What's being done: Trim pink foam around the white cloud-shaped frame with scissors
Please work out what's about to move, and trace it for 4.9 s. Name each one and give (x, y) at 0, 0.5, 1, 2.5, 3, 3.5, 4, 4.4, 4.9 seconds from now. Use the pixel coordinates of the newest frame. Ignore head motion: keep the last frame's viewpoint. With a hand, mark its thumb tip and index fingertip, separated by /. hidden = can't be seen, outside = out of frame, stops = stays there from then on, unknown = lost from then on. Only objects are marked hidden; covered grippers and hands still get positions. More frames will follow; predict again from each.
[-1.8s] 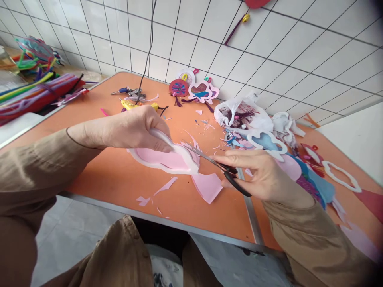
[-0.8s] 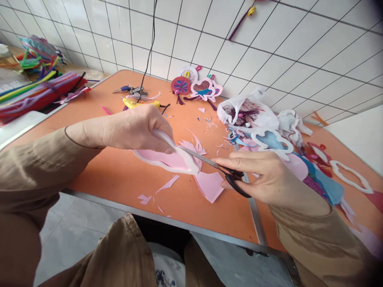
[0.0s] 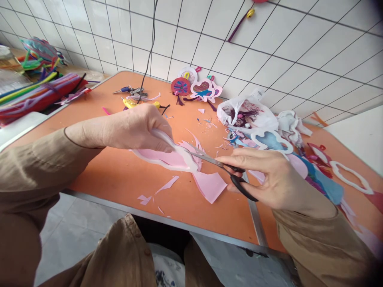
left hand: (171, 148)/(166, 150) (172, 149)/(165, 152) (173, 150)/(165, 153) (170, 150)/(165, 154) (168, 150)/(166, 154) (165, 149)/(167, 156) (169, 152)/(164, 156) (168, 152)/(169, 158) (169, 153)/(159, 157)

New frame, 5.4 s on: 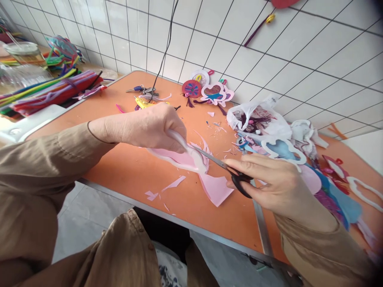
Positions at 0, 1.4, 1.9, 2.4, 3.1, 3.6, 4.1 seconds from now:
black-handled scissors: (229, 169) hidden (229, 160) stops
pink foam piece with white cloud-shaped frame: (179, 155) (182, 152) (194, 132) (195, 126) (187, 149) (191, 128) (187, 137)
left hand: (184, 149)/(177, 153) (199, 145)/(185, 146) (190, 141)/(186, 133) (173, 79)/(187, 116) (191, 142)/(178, 144) (185, 121)/(178, 130) (191, 135)/(181, 137)
right hand: (232, 172)/(219, 168) (198, 143)/(201, 148) (218, 131)/(221, 134) (218, 124)/(222, 126) (204, 132)/(201, 131) (208, 127)/(206, 135) (198, 136)/(211, 146)

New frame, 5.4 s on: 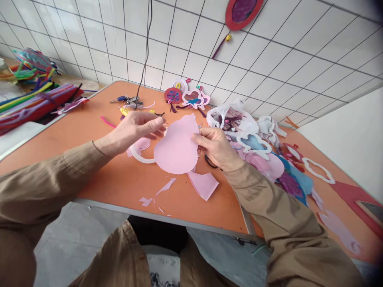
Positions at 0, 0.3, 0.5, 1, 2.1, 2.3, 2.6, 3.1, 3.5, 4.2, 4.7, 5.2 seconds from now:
black-handled scissors: (209, 160) (209, 160) (209, 160) (209, 160) (208, 145) (216, 141) (211, 147) (210, 148) (207, 153) (205, 156) stops
left hand: (169, 120)/(166, 129) (180, 147)/(169, 154) (176, 142)/(164, 151) (181, 147)/(175, 145) (179, 153)/(176, 154) (179, 155)/(175, 157) (179, 155)/(176, 155) (176, 154)/(174, 156) (180, 156)/(176, 158) (182, 158)/(178, 161) stops
right hand: (187, 136)/(197, 145) (198, 127)/(196, 146) (184, 143)/(191, 148) (208, 149)/(204, 146) (204, 155)/(201, 144) (210, 149)/(208, 145) (206, 156)/(197, 147) (209, 165)/(196, 159) (208, 170)/(200, 166) (206, 172)/(197, 168) stops

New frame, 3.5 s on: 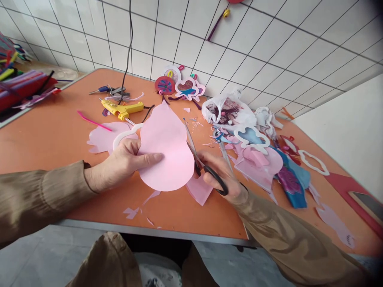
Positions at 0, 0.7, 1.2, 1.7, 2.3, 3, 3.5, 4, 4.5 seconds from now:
pink foam piece with white cloud-shaped frame: (165, 150) (167, 153) (166, 153) (166, 153) (167, 156) (167, 154) (170, 160) stops
left hand: (168, 159)/(165, 160) (170, 162)/(166, 163) (171, 162)/(166, 163) (172, 163)/(166, 163) (170, 164)/(165, 166) (166, 150)/(160, 161) (171, 162)/(168, 163) stops

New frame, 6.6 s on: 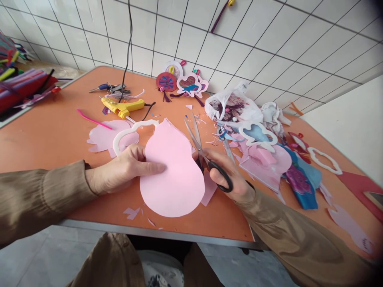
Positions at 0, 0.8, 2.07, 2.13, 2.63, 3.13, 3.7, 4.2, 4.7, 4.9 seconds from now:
black-handled scissors: (205, 158) (202, 164) (210, 165) stops
pink foam piece with white cloud-shaped frame: (171, 170) (173, 169) (170, 174) (170, 173) (169, 172) (173, 154) (169, 156) (168, 165) (162, 189) (162, 185)
left hand: (171, 168)/(173, 168) (174, 167)/(174, 168) (174, 174)/(170, 174) (174, 174)/(170, 175) (173, 164)/(169, 172) (161, 142)/(149, 162) (164, 144)/(146, 162) (163, 146)/(164, 157) (177, 168)/(159, 180) (175, 163)/(164, 176)
right hand: (208, 170)/(192, 163) (206, 175)/(193, 169) (194, 143)/(191, 139) (183, 146)/(185, 143) (172, 144)/(192, 158) (184, 131)/(198, 147) (179, 136)/(196, 152) (174, 158)/(185, 161) (172, 146)/(179, 154) (199, 121)/(201, 136)

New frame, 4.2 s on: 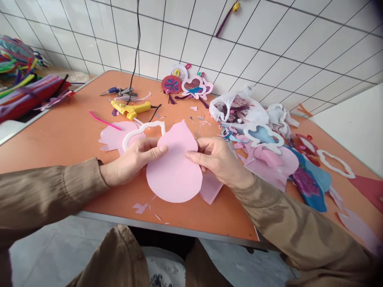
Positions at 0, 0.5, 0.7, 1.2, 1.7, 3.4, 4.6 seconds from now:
black-handled scissors: (216, 163) (216, 163) (216, 163) (215, 152) (213, 151) (202, 164) (201, 163)
pink foam piece with white cloud-shaped frame: (175, 163) (170, 185) (170, 182) (171, 172) (171, 163) (171, 165) (171, 167)
left hand: (171, 145)/(171, 156) (184, 166)/(166, 177) (182, 162)/(171, 174) (176, 151)/(170, 162) (173, 145)/(170, 154) stops
right hand: (181, 157)/(191, 159) (179, 146)/(185, 153) (205, 122)/(207, 136) (220, 149)/(212, 142) (222, 157)/(210, 145) (201, 176)/(192, 174) (197, 176)/(197, 175)

